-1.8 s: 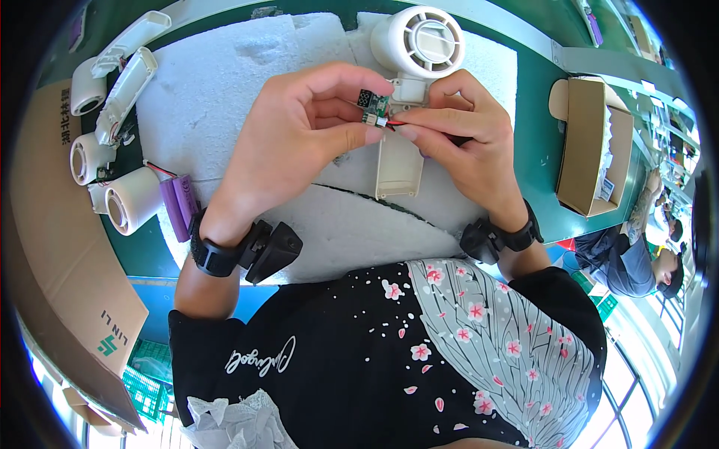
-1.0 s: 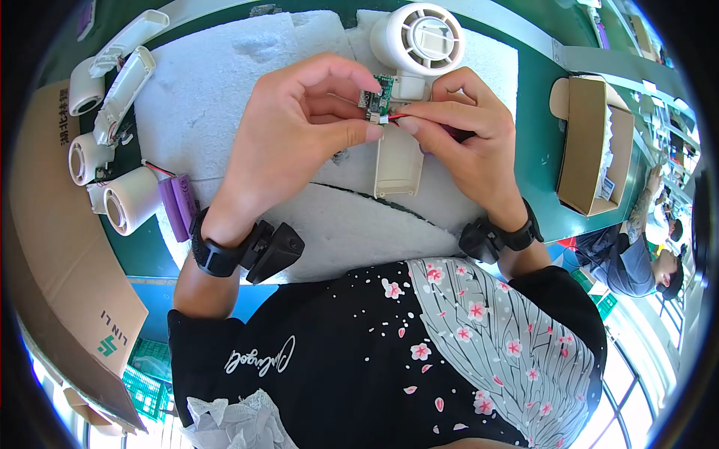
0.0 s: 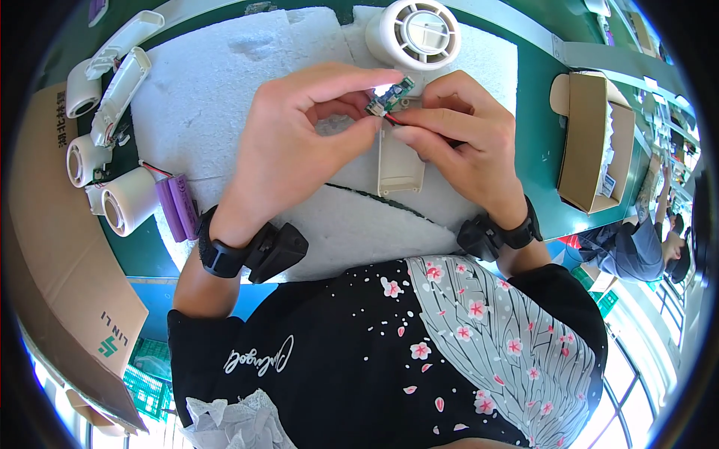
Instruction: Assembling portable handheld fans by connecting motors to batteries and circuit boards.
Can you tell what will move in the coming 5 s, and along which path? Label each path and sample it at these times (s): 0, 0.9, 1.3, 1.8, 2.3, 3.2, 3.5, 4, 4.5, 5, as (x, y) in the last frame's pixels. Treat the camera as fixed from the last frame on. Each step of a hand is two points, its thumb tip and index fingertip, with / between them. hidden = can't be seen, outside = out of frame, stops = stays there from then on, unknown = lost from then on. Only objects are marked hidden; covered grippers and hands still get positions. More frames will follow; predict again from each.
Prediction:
white handheld fan body: (409, 79) (409, 79) (409, 79) (409, 79) (405, 78) (404, 85) (401, 86) (404, 87) (390, 73) (383, 67)
purple battery pack: (453, 135) (444, 141) (441, 141) (439, 139) (446, 144) (453, 143) (452, 143) (453, 140) (447, 152) (443, 161)
small green circuit board: (390, 97) (410, 97) (409, 97) (408, 94) (406, 98) (407, 103) (407, 105) (407, 113) (400, 90) (388, 87)
left hand: (369, 123)/(396, 76) (368, 115)/(389, 90) (366, 114)/(387, 91) (365, 111)/(387, 92) (380, 123)/(396, 82) (377, 123)/(395, 82) (379, 123)/(400, 83) (368, 107)/(401, 96) (360, 98)/(404, 80) (359, 101)/(393, 72)
right hand: (408, 130)/(401, 113) (403, 118)/(411, 75) (402, 116)/(410, 76) (405, 111)/(410, 74) (412, 109)/(420, 82) (414, 111)/(419, 88) (415, 113)/(422, 92) (416, 113)/(423, 87) (424, 164)/(425, 106) (458, 194)/(411, 105)

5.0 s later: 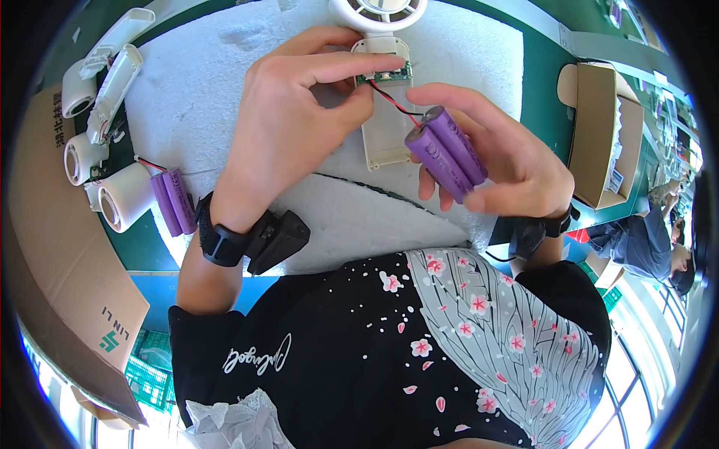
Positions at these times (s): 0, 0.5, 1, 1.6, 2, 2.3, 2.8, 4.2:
purple battery pack: (446, 154) (449, 155) (422, 149) (407, 136) (407, 133) (412, 123) (403, 111) outside
small green circuit board: (388, 74) (400, 73) (403, 73) (404, 75) (405, 75) (397, 74) (386, 72) hidden
left hand: (357, 90)/(393, 59) (371, 94)/(399, 62) (367, 86)/(398, 60) (368, 84)/(399, 61) (363, 83)/(399, 61) (365, 83)/(403, 59) (374, 122)/(400, 59) (404, 102)/(417, 67)
right hand: (462, 189)/(412, 94) (458, 220)/(430, 100) (419, 187)/(408, 101) (406, 167)/(392, 97) (412, 169)/(400, 115) (408, 162)/(406, 122) (395, 150)/(402, 99) (354, 6)/outside

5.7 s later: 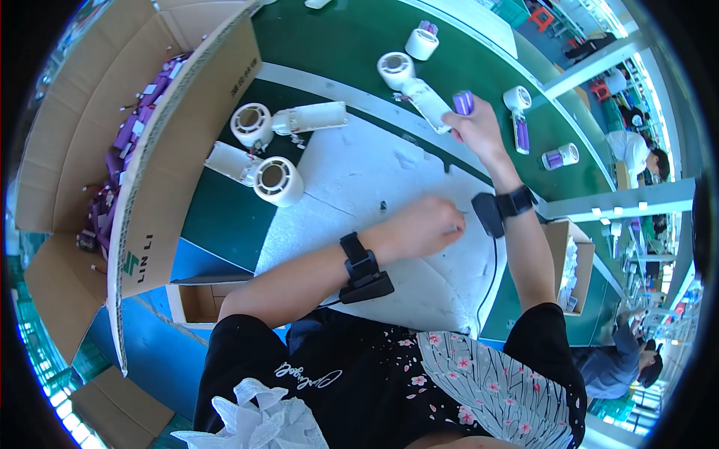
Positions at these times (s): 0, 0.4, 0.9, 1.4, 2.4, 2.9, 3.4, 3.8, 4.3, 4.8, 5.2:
white handheld fan body: (413, 90) (466, 202) (462, 216) (456, 224) stops
purple battery pack: (464, 104) (478, 240) (482, 250) (445, 302) (450, 255) (476, 258) (503, 238) (489, 232) (475, 247) (475, 256) (476, 258)
small green circuit board: (399, 98) (442, 199) (431, 214) (428, 230) (428, 240) (429, 233) (434, 235) (431, 224) (433, 227) (435, 230) (437, 232)
left hand: (455, 235)/(456, 231) (451, 215)/(452, 193) (435, 237)/(436, 218) (427, 244)/(434, 233) (414, 238)/(432, 234) (425, 246)/(432, 238) (441, 256)/(439, 243) (444, 241)/(438, 237) (444, 242)/(440, 241) (441, 245)/(441, 243) (431, 248)/(444, 234)
right hand: (445, 115)/(454, 113) (454, 246)/(468, 244) (453, 262)/(465, 250) (438, 308)/(444, 292) (440, 258)/(445, 245) (448, 256)/(458, 243) (501, 229)/(508, 217) (480, 238)/(493, 212) (462, 254)/(473, 238) (446, 251)/(450, 244) (446, 253)/(448, 242)

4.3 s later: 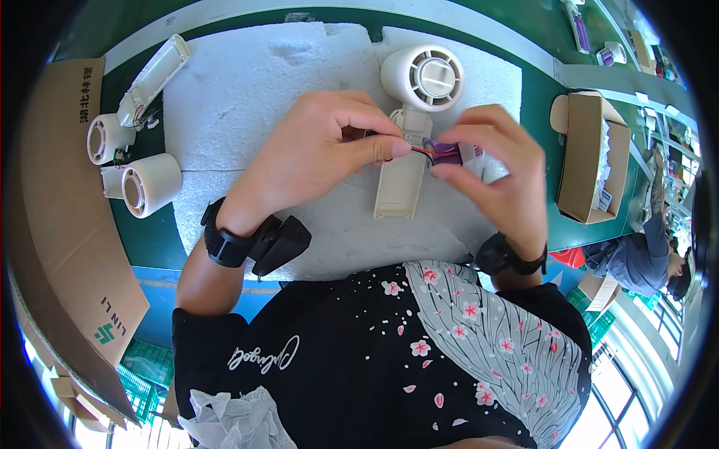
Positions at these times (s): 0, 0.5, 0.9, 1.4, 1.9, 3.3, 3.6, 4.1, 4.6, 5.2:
purple battery pack: (455, 153) (457, 167) (460, 170) (453, 169) (452, 168) (448, 164) (451, 162) (449, 162) (451, 165) (452, 167)
small green circuit board: (375, 133) (381, 135) (385, 137) (390, 137) (390, 131) (416, 125) (418, 124) (419, 126) (414, 127) (413, 137)
left hand: (401, 151)/(397, 147) (399, 157)/(401, 149) (384, 165)/(401, 135) (380, 160)/(395, 131) (379, 159)/(392, 123) (381, 141)/(404, 118) (384, 143)/(405, 119) (386, 141)/(408, 122) (387, 143)/(408, 119) (392, 152)/(407, 118)
right hand: (440, 157)/(451, 131) (414, 158)/(416, 146) (415, 162)/(411, 146) (409, 162)/(411, 150) (412, 160)/(414, 150) (411, 147)/(417, 107) (413, 145)/(419, 105) (409, 143)/(418, 108) (416, 138)/(421, 110) (415, 147)/(423, 127)

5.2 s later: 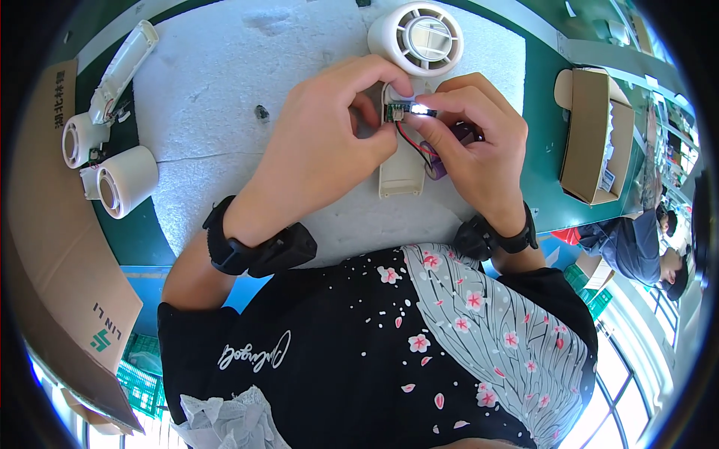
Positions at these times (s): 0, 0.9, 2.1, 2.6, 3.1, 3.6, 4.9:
left hand: (386, 127)/(402, 90) (385, 124)/(392, 95) (384, 120)/(418, 99) stops
right hand: (412, 121)/(420, 100) (415, 119)/(419, 96) (450, 140)/(456, 118) (467, 167)/(468, 155) (468, 163)/(470, 154) (471, 164)/(472, 154) (472, 168)/(475, 161)

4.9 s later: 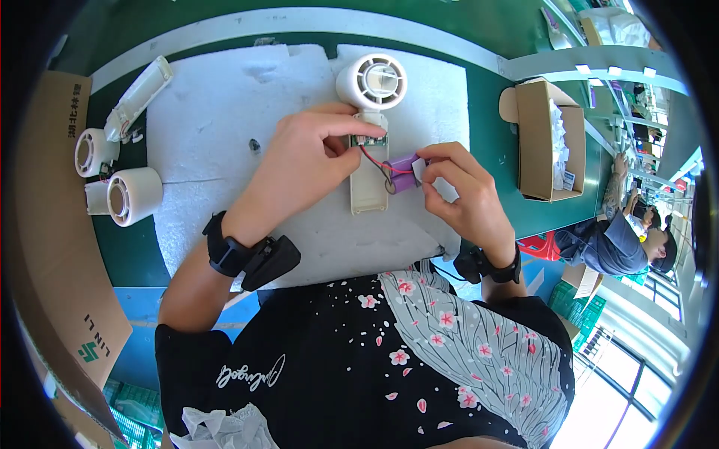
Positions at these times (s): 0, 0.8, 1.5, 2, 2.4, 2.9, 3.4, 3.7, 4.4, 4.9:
white handheld fan body: (371, 123) (369, 121) (371, 114) (373, 110) (374, 111) (375, 114) (374, 116) (375, 122) (370, 120) outside
purple battery pack: (409, 172) (407, 170) (417, 190) (385, 175) (378, 176) (378, 175) (375, 173) (378, 178) (375, 172) outside
small green circuit board: (370, 139) (371, 135) (375, 134) (382, 131) (382, 134) (377, 137) (374, 138) (371, 136) (366, 131) hidden
left hand: (349, 154)/(378, 136) (356, 148)/(377, 125) (362, 146)/(383, 121) (365, 137)/(379, 121) (366, 138)/(383, 122) (364, 145)/(384, 122) (369, 171)/(385, 131) (366, 174)/(381, 133) (356, 159)/(363, 110) (319, 115)/(320, 96)
right hand: (432, 189)/(433, 182) (404, 180)/(398, 141) (425, 232)/(400, 149) (391, 211)/(381, 148) (380, 206)/(383, 156) (383, 205)/(402, 186) (377, 205)/(390, 163) (375, 176)/(383, 147) (361, 198)/(368, 146) (646, 157)/(653, 151)

